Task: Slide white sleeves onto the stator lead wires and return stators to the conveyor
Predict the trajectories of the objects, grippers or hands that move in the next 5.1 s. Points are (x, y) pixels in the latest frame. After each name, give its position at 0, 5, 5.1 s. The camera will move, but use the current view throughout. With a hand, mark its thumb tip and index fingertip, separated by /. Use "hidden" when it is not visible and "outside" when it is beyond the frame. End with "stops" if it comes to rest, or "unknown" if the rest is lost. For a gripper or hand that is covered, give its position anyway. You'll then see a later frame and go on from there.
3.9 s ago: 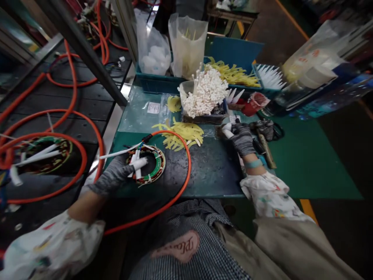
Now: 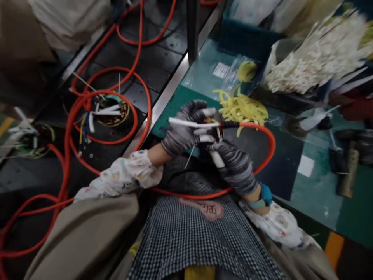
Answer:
wound stator with orange cable: (207, 132) (45, 191) (45, 191)
right hand: (217, 154)/(206, 149) (200, 144)/(194, 133) (194, 142)/(193, 129)

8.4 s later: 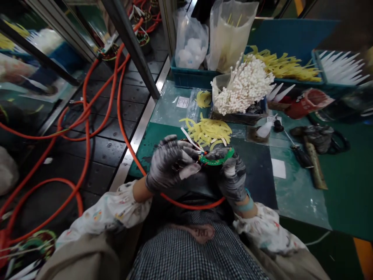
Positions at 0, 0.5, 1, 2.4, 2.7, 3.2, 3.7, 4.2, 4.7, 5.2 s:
wound stator with orange cable: (189, 158) (186, 157) (185, 158) (183, 157) (187, 162) (183, 165) (183, 167) (193, 170) (195, 169) (206, 163)
left hand: (201, 168)/(193, 163) (182, 124)/(181, 118) (178, 116)/(173, 111) (185, 152)/(185, 140) (186, 165)/(180, 146) (184, 173)/(170, 150) (175, 187)/(169, 153) (189, 192)/(181, 156) (197, 190)/(186, 153) (202, 178)/(199, 149)
right hand: (225, 158)/(211, 157) (214, 155)/(204, 161) (217, 154)/(206, 159) (178, 166)/(176, 155) (179, 179)/(174, 170) (177, 180)/(173, 175) (177, 183)/(172, 179) (192, 181)/(198, 151) (196, 181)/(207, 151) (205, 179)/(201, 163)

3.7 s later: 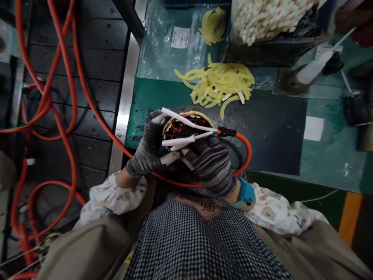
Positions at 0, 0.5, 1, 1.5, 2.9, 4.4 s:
wound stator with orange cable: (186, 134) (199, 136) (201, 135) (216, 127) (192, 117) (190, 118)
left hand: (178, 157)/(165, 117) (194, 163)/(181, 118) (205, 160)/(187, 113) (211, 146)/(207, 106) (199, 138)/(207, 127) (204, 134)/(203, 134)
right hand: (181, 153)/(174, 149) (197, 150)/(205, 111) (203, 149)/(218, 110) (214, 146)/(209, 128) (269, 40)/(290, 35) (195, 120)/(196, 121)

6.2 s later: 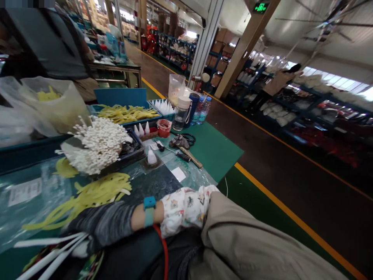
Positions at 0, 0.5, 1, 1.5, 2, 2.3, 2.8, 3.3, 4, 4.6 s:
wound stator with orange cable: (67, 261) (83, 265) (85, 259) (95, 246) (92, 249) (93, 249) (96, 245) (86, 263) (89, 262) (86, 254)
thin white cable tie: hidden hidden hidden hidden (109, 270) outside outside outside outside hidden
right hand: (70, 253)/(46, 260) (100, 218)/(84, 220) (101, 176)/(98, 173) (93, 182)/(92, 172) (128, 253)/(137, 245) outside outside outside/(102, 260) (79, 276)/(79, 273) outside

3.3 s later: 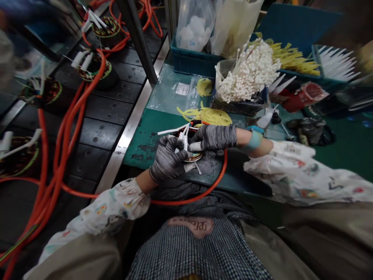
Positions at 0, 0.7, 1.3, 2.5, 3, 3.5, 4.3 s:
wound stator with orange cable: (189, 148) (190, 149) (191, 144) (188, 141) (199, 160) (203, 161) (212, 148)
small white glue bottle: (264, 121) (264, 121) (264, 121) (225, 156) (206, 178) (211, 179) (235, 154)
thin white cable tie: (198, 167) (197, 162) hidden hidden (202, 192) (204, 190) (217, 176)
left hand: (191, 162)/(187, 156) (191, 165)/(188, 156) (193, 162)/(189, 157) (192, 136)/(190, 125) (185, 165)/(194, 150) (186, 167)/(198, 153) (216, 138)/(220, 134)
right hand: (182, 156)/(198, 154) (193, 150)/(191, 149) (194, 165)/(193, 166) (220, 157)/(221, 152) (200, 182)/(199, 172) (204, 176)/(205, 176) (225, 156)/(225, 151)

